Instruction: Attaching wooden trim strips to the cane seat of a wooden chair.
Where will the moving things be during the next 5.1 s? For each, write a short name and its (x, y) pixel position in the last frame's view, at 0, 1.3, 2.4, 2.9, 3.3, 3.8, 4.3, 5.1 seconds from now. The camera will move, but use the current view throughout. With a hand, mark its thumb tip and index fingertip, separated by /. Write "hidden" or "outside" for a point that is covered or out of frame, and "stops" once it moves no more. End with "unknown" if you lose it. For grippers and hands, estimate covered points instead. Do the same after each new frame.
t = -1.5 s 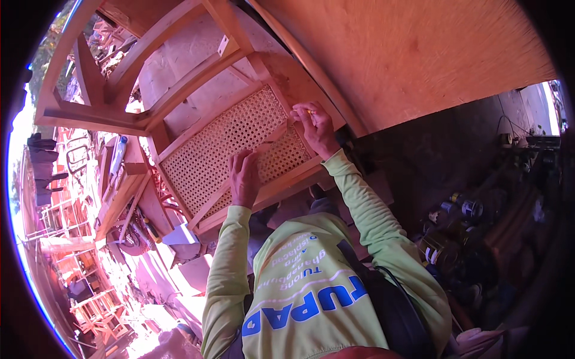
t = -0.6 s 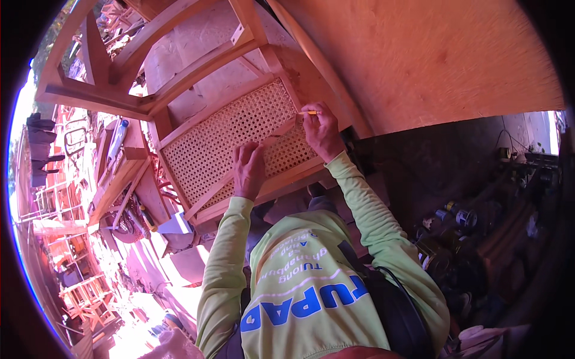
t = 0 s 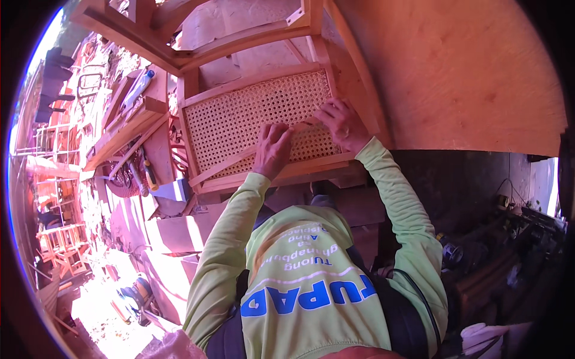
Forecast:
yellow pencil: hidden (218, 155) (219, 153) (297, 126) (356, 117) (341, 111) (356, 127) (372, 126)
left hand: (287, 139)/(293, 130) (317, 137)/(312, 121) (316, 132)/(312, 121) (296, 143)/(296, 128) (290, 137)/(295, 129) (289, 138)/(294, 129) (289, 135)/(293, 129) (321, 133)/(331, 122)
right hand: (326, 123)/(316, 112) (226, 167)/(222, 163) (227, 168)/(224, 164) (294, 144)/(285, 104) (353, 116)/(350, 108) (337, 112)/(336, 107) (348, 127)/(346, 125) (371, 130)/(369, 113)

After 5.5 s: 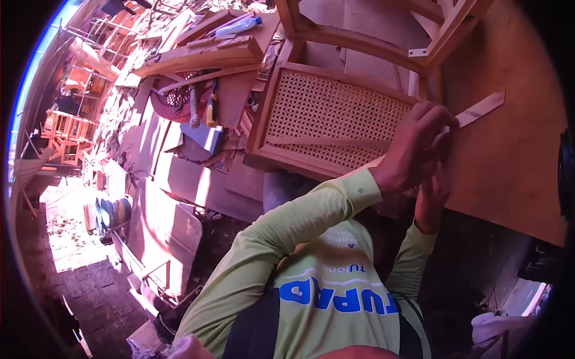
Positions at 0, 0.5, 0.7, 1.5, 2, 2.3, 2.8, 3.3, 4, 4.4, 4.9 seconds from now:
yellow pencil: hidden hidden hidden (452, 186) (453, 171) (442, 181) (428, 194) (418, 203) hidden hidden (378, 208)
thin wooden trim strip: (341, 142) (341, 142) (351, 141) (359, 99) stops
thin wooden trim strip with dark mark: (427, 136) (415, 166) (409, 187) (458, 197) (441, 160) (456, 169) (344, 177) stops
left hand: (445, 144)/(449, 132) (416, 160)/(418, 144) (358, 151)/(363, 138) (323, 139)/(324, 130) (324, 174)/(331, 166) (390, 187)/(398, 163) (360, 182)/(365, 173) (342, 178)/(349, 174) (345, 178)/(352, 174) (342, 176)/(351, 171) (339, 174)/(349, 168)
right hand: (423, 171)/(426, 153) (402, 176)/(398, 159) (392, 192)/(390, 181) (440, 210)/(434, 192) (443, 190)/(442, 170) (418, 192)/(418, 174) (361, 194)/(361, 191) (411, 194)/(418, 190) (389, 193)/(397, 184) (352, 183)/(356, 170) (353, 183)/(357, 170)

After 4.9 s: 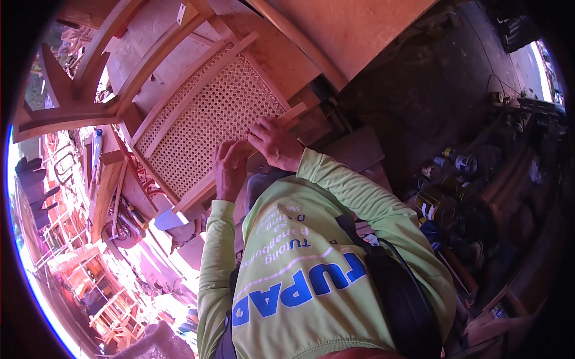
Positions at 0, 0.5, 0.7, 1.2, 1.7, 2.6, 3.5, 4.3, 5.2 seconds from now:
thin wooden trim strip with dark mark: (243, 154) (242, 153) (240, 157) (237, 154) (231, 154) (233, 161) (226, 155) (232, 164) (239, 160)
left hand: (244, 154)/(244, 143) (238, 139)/(236, 128) (265, 120)/(259, 109) (281, 123)/(276, 112) (279, 121)/(273, 115) (195, 201)/(188, 190) (186, 194)/(182, 185) (192, 205)/(188, 197) (190, 211)/(184, 202)

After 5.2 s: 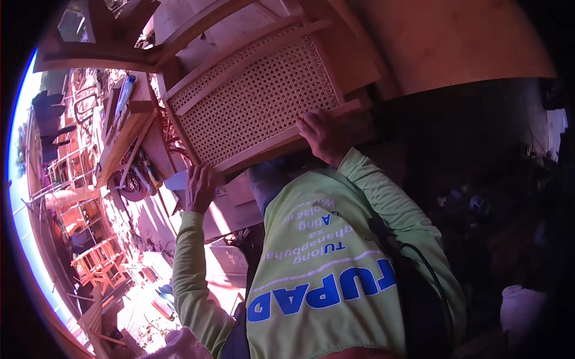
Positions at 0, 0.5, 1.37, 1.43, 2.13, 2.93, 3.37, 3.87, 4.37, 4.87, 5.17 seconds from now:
yellow pencil: hidden hidden hidden hidden (371, 100) (357, 109) (350, 106) (351, 106) (360, 116) (390, 120) (384, 125)
thin wooden trim strip with dark mark: (279, 139) (283, 135) (284, 134) (280, 136) (280, 138) (281, 138) (280, 138) (281, 138) (281, 139) (256, 117) (252, 114)
left hand: (212, 177)/(209, 166) (210, 177)/(209, 163) (239, 163)/(240, 150) (243, 161)/(244, 148) (252, 158)/(256, 150) (252, 160)/(257, 150) (251, 159)/(256, 150) (251, 161)/(256, 150) (250, 161)/(255, 151) (235, 137)/(237, 130) (238, 127)/(242, 119)
right hand: (305, 135)/(299, 121) (302, 138)/(296, 121) (302, 137)/(295, 122) (305, 136)/(298, 121) (370, 105)/(361, 95) (360, 111)/(361, 105) (356, 105)/(355, 101) (359, 101)/(358, 99) (368, 112)/(367, 110) (395, 108)/(390, 107) (387, 116)/(384, 113)

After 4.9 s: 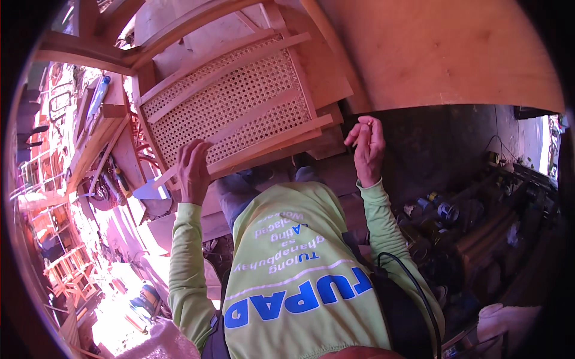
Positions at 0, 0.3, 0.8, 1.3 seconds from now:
yellow pencil: (358, 136) (352, 141) (343, 147) (338, 139)
left hand: (205, 150)/(207, 143) (208, 140)/(213, 132) (216, 147)/(220, 139) (236, 169)/(236, 155)
right hand: (363, 125)/(358, 124) (355, 132)/(351, 130) (340, 118)/(339, 123) (340, 113)/(334, 115)

